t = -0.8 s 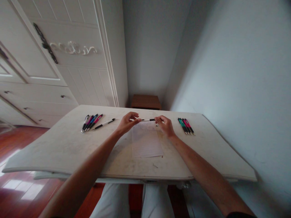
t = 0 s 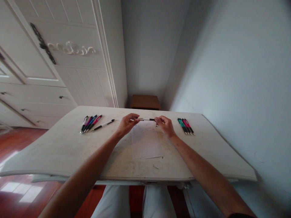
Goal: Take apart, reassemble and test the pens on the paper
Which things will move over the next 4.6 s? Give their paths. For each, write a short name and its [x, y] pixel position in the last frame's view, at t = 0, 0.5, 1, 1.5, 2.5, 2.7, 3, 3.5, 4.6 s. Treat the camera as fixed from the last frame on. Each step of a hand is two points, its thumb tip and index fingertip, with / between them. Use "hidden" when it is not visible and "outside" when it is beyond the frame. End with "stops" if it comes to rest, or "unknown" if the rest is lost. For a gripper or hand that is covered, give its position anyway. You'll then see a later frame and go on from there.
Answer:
right hand: [156, 118]/[157, 124] [154, 120]/[155, 124] [162, 113]/[159, 113] [157, 124]/[156, 125] [156, 123]/[154, 122] [155, 123]/[154, 122] [155, 122]/[154, 122] [156, 120]/[156, 121] [157, 120]/[157, 121]

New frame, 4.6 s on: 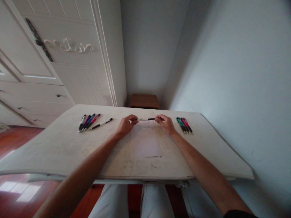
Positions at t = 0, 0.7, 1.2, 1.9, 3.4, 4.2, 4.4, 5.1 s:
white pen with black grip: [144, 119] [144, 119] [145, 120] [143, 119] [128, 125] [144, 126] [146, 127] [153, 129]
small metal pen tip cone: hidden hidden hidden hidden [130, 137] [143, 140] [147, 141] [148, 142]
left hand: [137, 121]/[138, 121] [140, 122]/[138, 114] [139, 120]/[139, 121] [137, 114]/[136, 116] [125, 111]/[129, 112] [147, 121]/[147, 119] [141, 117]/[145, 118] [140, 124]/[142, 124]
right hand: [156, 119]/[155, 120] [156, 118]/[155, 120] [156, 119]/[156, 120] [152, 122]/[152, 123] [153, 121]/[152, 127] [145, 125]/[142, 122] [145, 124]/[143, 124] [155, 116]/[155, 125]

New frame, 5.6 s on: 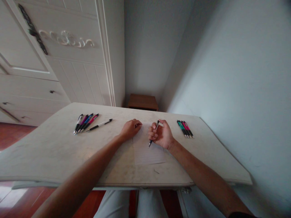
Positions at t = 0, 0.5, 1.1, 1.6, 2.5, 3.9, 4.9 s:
white pen with black grip: [154, 133] [153, 133] [154, 132] [154, 131] [157, 128] [163, 126] [152, 132]
sheet of lined paper: [149, 145] [149, 145] [149, 145] [149, 145] [149, 145] [149, 145] [155, 147]
small metal pen tip cone: [149, 146] [148, 146] [147, 144] [147, 143] [148, 138] hidden [143, 136]
right hand: [158, 119]/[157, 128] [158, 119]/[157, 128] [158, 119]/[158, 127] [160, 119]/[159, 126] [164, 117]/[162, 124] [164, 117]/[160, 117] [146, 134]/[145, 136]

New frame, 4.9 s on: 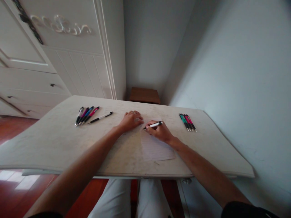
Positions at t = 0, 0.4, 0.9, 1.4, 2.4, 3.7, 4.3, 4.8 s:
small metal pen tip cone: [144, 129] [146, 131] [145, 128] [147, 131] [147, 130] [149, 129] [148, 132] [150, 131]

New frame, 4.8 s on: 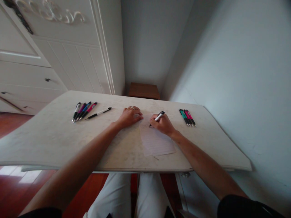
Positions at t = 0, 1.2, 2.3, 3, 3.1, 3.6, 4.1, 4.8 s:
white pen with black grip: [157, 118] [163, 108] [154, 117] [159, 110] [161, 111] [178, 111] [199, 116] [195, 119]
small metal pen tip cone: [149, 127] [152, 114] [152, 127] [163, 122] [165, 122] [182, 121] [202, 126] [199, 127]
right hand: [151, 121]/[151, 124] [159, 106]/[163, 103] [150, 115]/[157, 103] [157, 107]/[156, 108] [159, 107]/[157, 108] [176, 108]/[177, 106] [199, 112]/[197, 113] [193, 114]/[192, 115]

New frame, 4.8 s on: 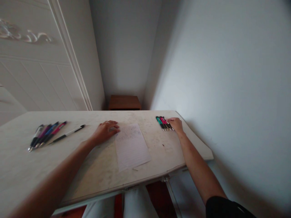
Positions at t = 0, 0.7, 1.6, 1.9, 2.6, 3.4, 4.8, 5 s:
white pen with black grip: [67, 134] [67, 134] [67, 134] [67, 134] [67, 134] [67, 134] [98, 125] [114, 123]
left hand: [119, 130]/[119, 129] [119, 130]/[119, 129] [119, 130]/[119, 129] [119, 130]/[119, 128] [119, 129]/[119, 128] [119, 130]/[119, 129] [98, 124]/[95, 119] [113, 121]/[110, 117]
right hand: [167, 120]/[167, 121] [167, 120]/[166, 121] [167, 121]/[166, 122] [168, 121]/[168, 122] [169, 120]/[168, 121] [168, 120]/[167, 122] [122, 131]/[124, 136] [121, 123]/[121, 129]

